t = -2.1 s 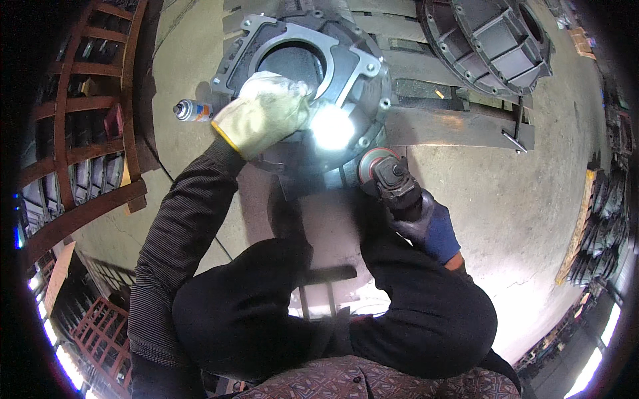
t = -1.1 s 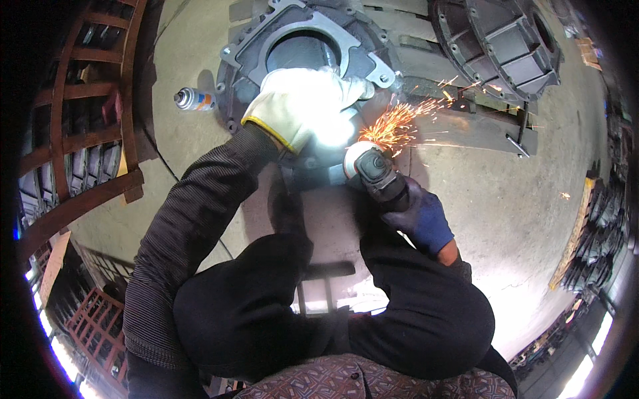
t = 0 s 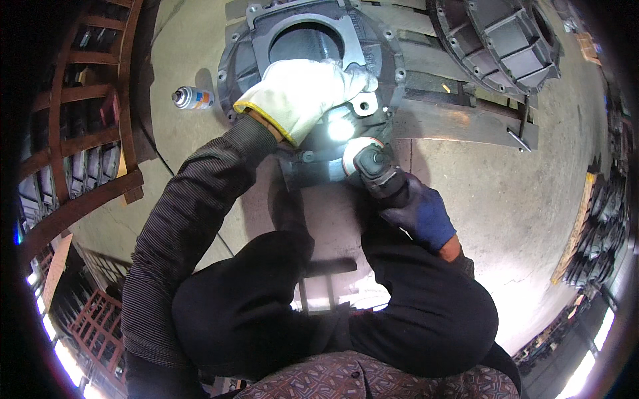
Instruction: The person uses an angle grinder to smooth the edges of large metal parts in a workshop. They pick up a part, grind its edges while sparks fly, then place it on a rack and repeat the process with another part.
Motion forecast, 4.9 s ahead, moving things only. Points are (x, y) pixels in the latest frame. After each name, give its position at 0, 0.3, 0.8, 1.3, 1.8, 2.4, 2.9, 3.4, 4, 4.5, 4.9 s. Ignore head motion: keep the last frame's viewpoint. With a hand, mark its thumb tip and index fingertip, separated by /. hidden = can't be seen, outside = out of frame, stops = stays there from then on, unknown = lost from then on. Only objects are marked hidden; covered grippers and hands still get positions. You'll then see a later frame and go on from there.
angle grinder: (376, 170) (400, 181) (385, 177) (367, 176) (369, 179) (391, 178) (377, 172) (380, 174) (396, 176) (367, 181) (378, 177)
left hand: (327, 102)/(330, 83) (298, 88)/(306, 72) (306, 105)/(313, 91) (320, 102)/(329, 88) (316, 105)/(324, 91) (284, 98)/(292, 81) (323, 124)/(333, 110) (313, 116)/(336, 95) (306, 107)/(318, 92) (301, 118)/(304, 103) (304, 127)/(302, 112)
right hand: (385, 208)/(395, 175) (399, 215)/(409, 190) (394, 217)/(400, 188) (380, 219)/(387, 180) (382, 222)/(390, 186) (387, 222)/(398, 184) (386, 215)/(397, 179) (387, 214)/(398, 184) (404, 209)/(403, 190) (381, 223)/(387, 184) (382, 220)/(393, 184)

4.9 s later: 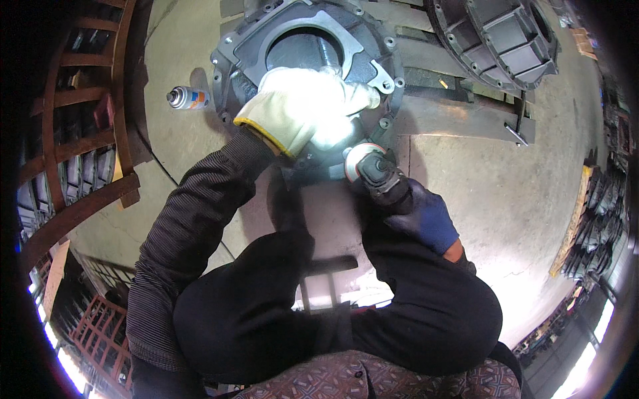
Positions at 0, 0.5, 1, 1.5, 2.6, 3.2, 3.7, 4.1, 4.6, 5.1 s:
angle grinder: (378, 174) (403, 178) (377, 187) (356, 184) (373, 178) (404, 174) (379, 177) (375, 180) (397, 177) (391, 174)
gray cast metal bell housing: (308, 77) (310, 75) (313, 73) (321, 71) (309, 75) (307, 75) (305, 75) (304, 74) (310, 71) (306, 74)
left hand: (303, 124)/(300, 110) (304, 109)/(311, 88) (341, 100)/(345, 76) (380, 71)/(383, 70) (330, 105)/(348, 87) (302, 112)/(306, 92) (308, 127)/(306, 109) (315, 119)/(310, 97) (326, 113)/(317, 91) (333, 107)/(321, 82)
right hand: (384, 217)/(393, 181) (408, 213)/(406, 189) (389, 221)/(392, 195) (373, 221)/(377, 189) (389, 221)/(393, 184) (403, 217)/(410, 188) (390, 221)/(398, 184) (385, 219)/(391, 183) (402, 215)/(408, 187) (397, 218)/(402, 187)

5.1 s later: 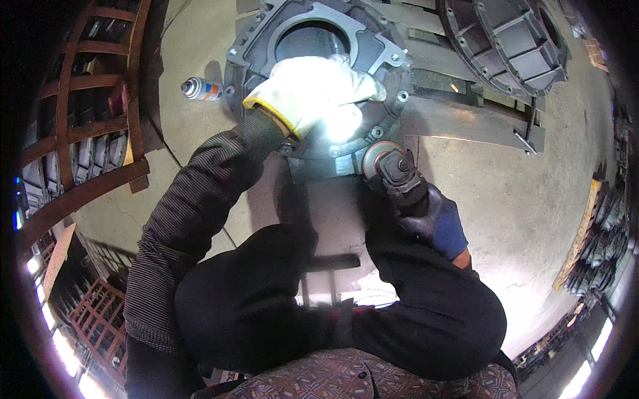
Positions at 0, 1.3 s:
left hand: (341, 103)/(331, 79) (337, 95)/(353, 78)

